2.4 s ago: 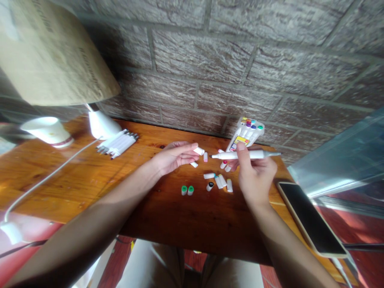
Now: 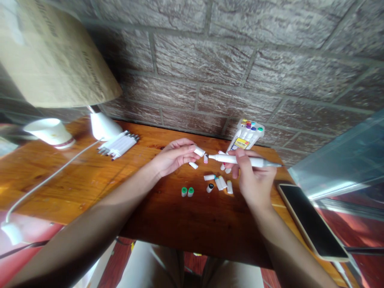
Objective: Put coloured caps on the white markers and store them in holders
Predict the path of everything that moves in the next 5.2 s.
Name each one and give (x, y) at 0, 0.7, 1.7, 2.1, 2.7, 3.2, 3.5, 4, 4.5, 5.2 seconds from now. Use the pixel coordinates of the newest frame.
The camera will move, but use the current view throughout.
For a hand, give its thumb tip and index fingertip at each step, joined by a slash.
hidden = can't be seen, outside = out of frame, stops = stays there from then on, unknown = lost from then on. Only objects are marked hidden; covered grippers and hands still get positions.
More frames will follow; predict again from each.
white dual-tip marker: (243, 161) (240, 165) (242, 163) (242, 163) (246, 152) (242, 153) (242, 157) (241, 158) (240, 155) (244, 152)
left hand: (196, 149)/(194, 147) (196, 145)/(192, 147) (196, 148)/(192, 146) (196, 148)/(193, 146) (196, 152)/(194, 145) (196, 155)/(194, 143) stops
right hand: (234, 150)/(228, 154) (228, 156)/(225, 160) (231, 153)/(227, 159) (231, 153)/(228, 160) (245, 141)/(245, 152) (244, 145)/(242, 149) (247, 151)/(243, 151) (244, 156)/(241, 155) (241, 156)/(242, 149) (248, 152)/(248, 145)

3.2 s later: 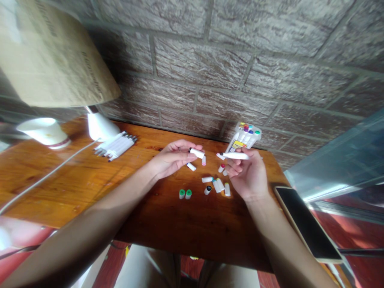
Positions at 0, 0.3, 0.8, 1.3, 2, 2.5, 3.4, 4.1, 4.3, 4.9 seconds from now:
white dual-tip marker: (240, 156) (240, 160) (239, 161) (238, 158) (242, 155) (237, 152) (232, 152) (226, 155) (223, 154) (221, 155)
left hand: (195, 158)/(193, 146) (194, 158)/(192, 146) (195, 159)/(193, 146) (194, 159)/(193, 146) (194, 159)/(194, 146) (195, 155)/(195, 144) (196, 156)/(192, 147) (202, 160)/(204, 148) (206, 162)/(208, 160) (203, 163)/(206, 156)
right hand: (242, 148)/(240, 152) (245, 154)/(241, 154) (242, 159)/(239, 157) (239, 159)/(240, 152) (246, 155)/(245, 148) (238, 152)/(237, 148) (231, 152)/(230, 148) (220, 159)/(219, 150) (222, 156)/(219, 150) (220, 155)/(216, 152)

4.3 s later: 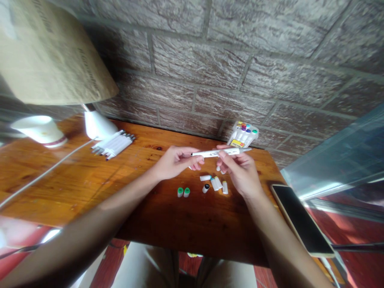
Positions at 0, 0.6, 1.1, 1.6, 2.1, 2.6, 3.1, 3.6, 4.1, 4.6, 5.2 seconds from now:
white dual-tip marker: (221, 153) (218, 154) (218, 152) (219, 152) (206, 130) (214, 148) (192, 136) (185, 137) (186, 140) (185, 143) (187, 144)
white cap with black top: (198, 154) (196, 155) (197, 155) (204, 155) (202, 155) (200, 154) (198, 153) (202, 150) stops
left hand: (204, 160)/(206, 159) (201, 161)/(204, 155) (205, 161)/(207, 153) (204, 159)/(205, 159) (194, 145)/(193, 144) (203, 161)/(204, 161) (198, 150)/(198, 147) (191, 141)/(194, 144) (194, 144)/(192, 143) (194, 144)/(194, 147) (186, 133)/(193, 141)
right hand: (220, 154)/(217, 149) (217, 153)/(213, 151) (217, 152)/(213, 150) (213, 170)/(210, 156) (258, 191)/(272, 174) (206, 147)/(200, 146) (198, 157)/(204, 146) (202, 155)/(201, 151) (205, 153)/(203, 147) (202, 156)/(196, 149) (207, 149)/(200, 150)

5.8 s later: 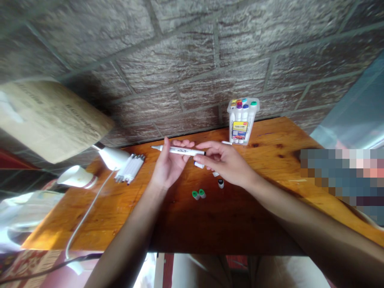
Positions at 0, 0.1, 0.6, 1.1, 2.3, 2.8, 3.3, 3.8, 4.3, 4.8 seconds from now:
white dual-tip marker: (178, 150) (177, 151) (176, 151) (177, 151) (185, 156) (186, 155) (172, 154) (187, 148) (192, 154) (192, 156)
white cap with black top: (199, 153) (198, 154) (198, 155) (198, 156) (199, 164) (189, 167) (181, 170) hidden hidden hidden
white cap with black top: (221, 183) (221, 183) (221, 183) (221, 183) (221, 183) (221, 183) (221, 183) (217, 145) (214, 137) (207, 146)
left hand: (167, 134)/(178, 145) (167, 135)/(175, 143) (166, 134)/(175, 153) (166, 134)/(174, 154) (194, 155)/(199, 150) (191, 153)/(200, 149) (159, 134)/(174, 137) (193, 147)/(198, 152) (199, 155)/(197, 160) (199, 158)/(200, 155)
right hand: (194, 159)/(193, 149) (195, 162)/(194, 149) (195, 158)/(192, 154) (195, 160)/(192, 156) (194, 158)/(189, 165) (194, 156)/(196, 170) (211, 188)/(206, 177) (214, 138)/(214, 140) (215, 138)/(214, 133) (210, 145)/(210, 139)

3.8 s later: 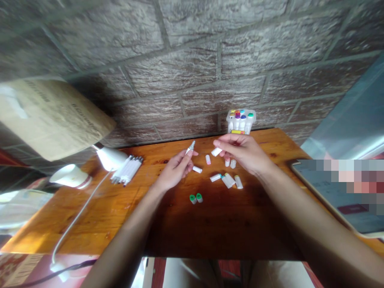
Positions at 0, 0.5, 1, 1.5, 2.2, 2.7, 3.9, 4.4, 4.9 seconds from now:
white dual-tip marker: (188, 153) (192, 158) (191, 160) (195, 162) (207, 155) (227, 157) (214, 147) (211, 147) (210, 151)
white cap with black top: hidden hidden hidden hidden hidden (217, 176) (200, 159) (201, 161) (204, 165)
white cap with black top: (217, 151) (214, 144) (207, 152) (212, 151) (213, 133) (236, 139) (230, 133) (223, 132) (215, 136)
left hand: (194, 152)/(197, 157) (198, 160)/(196, 165) (199, 162)/(200, 159) (201, 165)/(202, 162) (208, 169)/(208, 174) (204, 166)/(200, 178) (202, 164)/(200, 158) (205, 166)/(206, 165) (208, 171)/(208, 170)
right hand: (214, 144)/(214, 147) (215, 145)/(214, 140) (211, 151)/(211, 146) (208, 159)/(205, 147) (212, 142)/(207, 139) (246, 123)/(221, 142) (214, 140)/(214, 135) (214, 143)/(210, 134) (209, 148)/(209, 142)

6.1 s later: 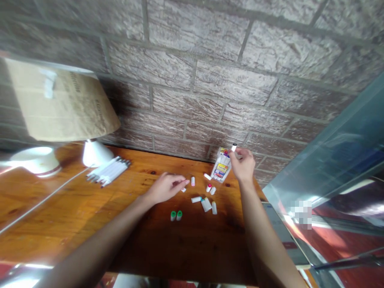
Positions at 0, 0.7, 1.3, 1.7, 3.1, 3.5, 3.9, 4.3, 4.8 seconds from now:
white dual-tip marker: (232, 155) (231, 166) stops
white cap with black top: (234, 147) (234, 157) stops
white dual-tip marker: hidden hidden hidden hidden (181, 170) (178, 168) stops
left hand: (188, 183)/(185, 190) (184, 179)/(180, 186) (173, 170)/(172, 166) (144, 169)/(134, 164) (182, 173)/(183, 168) (179, 170)/(179, 166) (178, 169)/(179, 165) stops
right hand: (230, 150)/(232, 149) (243, 152)/(242, 150) (206, 171)/(212, 186) (205, 171)/(209, 186) (198, 173)/(197, 183) (202, 172)/(200, 181) (208, 169)/(206, 175) (205, 178)/(206, 177) (206, 190)/(205, 187)

